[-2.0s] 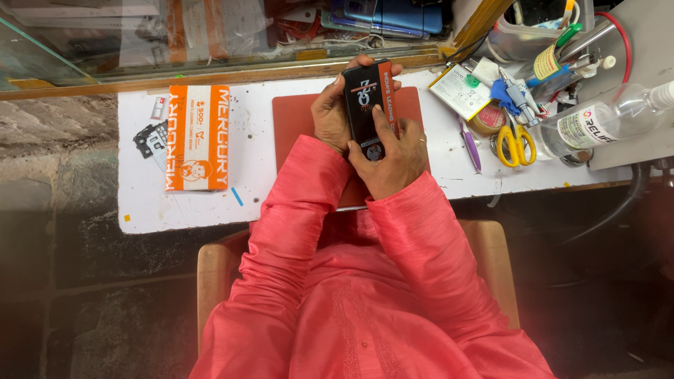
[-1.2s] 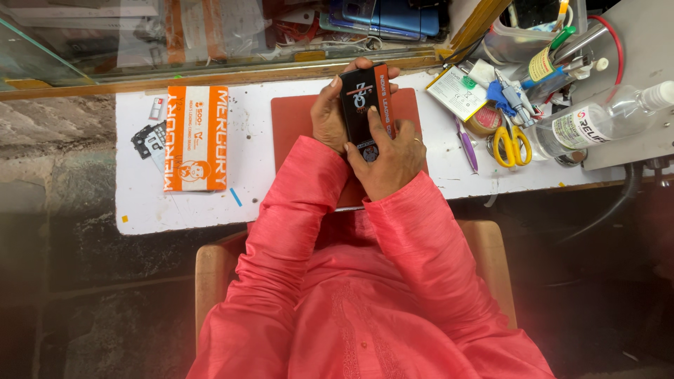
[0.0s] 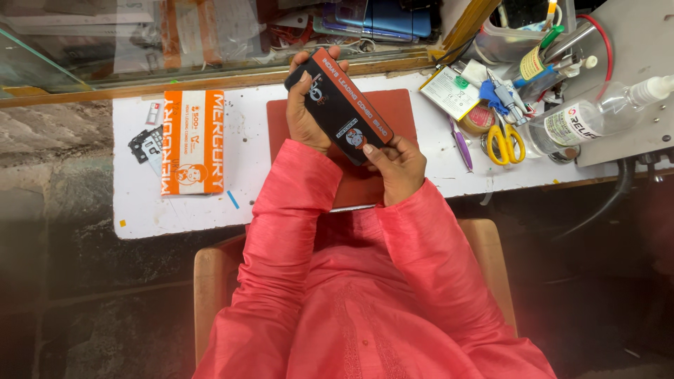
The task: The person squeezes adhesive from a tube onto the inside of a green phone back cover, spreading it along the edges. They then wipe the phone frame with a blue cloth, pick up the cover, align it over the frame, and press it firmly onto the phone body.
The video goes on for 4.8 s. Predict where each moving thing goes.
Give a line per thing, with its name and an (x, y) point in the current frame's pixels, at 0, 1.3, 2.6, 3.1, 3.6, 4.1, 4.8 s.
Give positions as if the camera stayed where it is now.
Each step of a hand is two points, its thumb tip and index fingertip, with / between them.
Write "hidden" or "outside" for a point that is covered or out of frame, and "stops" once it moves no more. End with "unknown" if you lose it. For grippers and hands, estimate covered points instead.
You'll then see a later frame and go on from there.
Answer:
phone with black and orange printed screen film: (339, 106) (381, 124) (368, 125) (357, 133) (359, 135) stops
left hand: (308, 72)/(303, 52) (375, 108)/(377, 91) (339, 104)/(335, 92) (334, 134)/(332, 120) (333, 136)/(331, 126) stops
right hand: (368, 150)/(373, 138) (403, 97)/(409, 63) (374, 121)/(378, 99) (352, 136)/(347, 122) (347, 134)/(350, 126) (368, 134)/(372, 126) (383, 135)/(388, 126)

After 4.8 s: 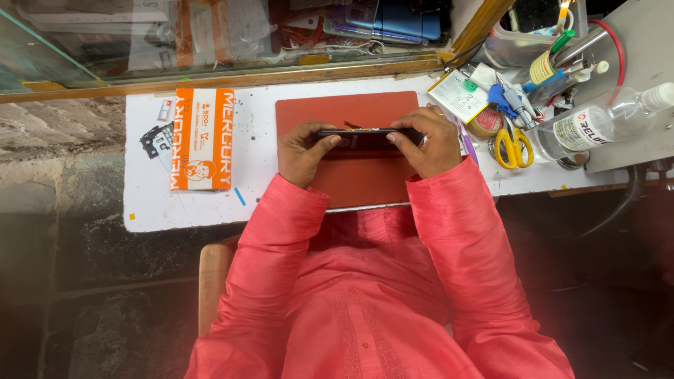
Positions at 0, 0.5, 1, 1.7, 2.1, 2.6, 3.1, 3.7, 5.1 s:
phone with black and orange printed screen film: (369, 139) (370, 139) (379, 135) (365, 133) (362, 126) (359, 122) (357, 118) (355, 120) (357, 145)
left hand: (339, 137)/(336, 126) (337, 138)/(334, 126) (342, 143)/(338, 124) (358, 126)/(353, 101) (355, 104)/(351, 85) (353, 89)/(351, 74) (350, 81)/(349, 68) (345, 82)/(345, 69) (343, 101)/(344, 94)
right hand: (391, 137)/(396, 128) (406, 138)/(409, 125) (420, 136)/(427, 127) (382, 115)/(393, 89) (381, 104)/(389, 85) (378, 87)/(382, 75) (377, 78)/(379, 66) (378, 78)/(379, 71) (375, 98)/(374, 95)

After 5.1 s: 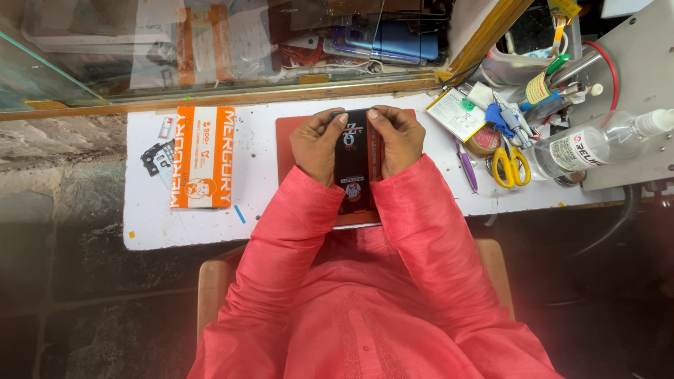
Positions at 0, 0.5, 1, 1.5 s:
phone with black and orange printed screen film: (356, 160) (354, 160) (351, 161) (327, 125)
left hand: (343, 117)/(344, 110) (336, 119)/(337, 112) (331, 120)/(329, 114) (268, 114)/(268, 103)
right hand: (374, 115)/(374, 112) (373, 122)/(371, 121) (370, 156)/(368, 147) (372, 200)/(369, 184)

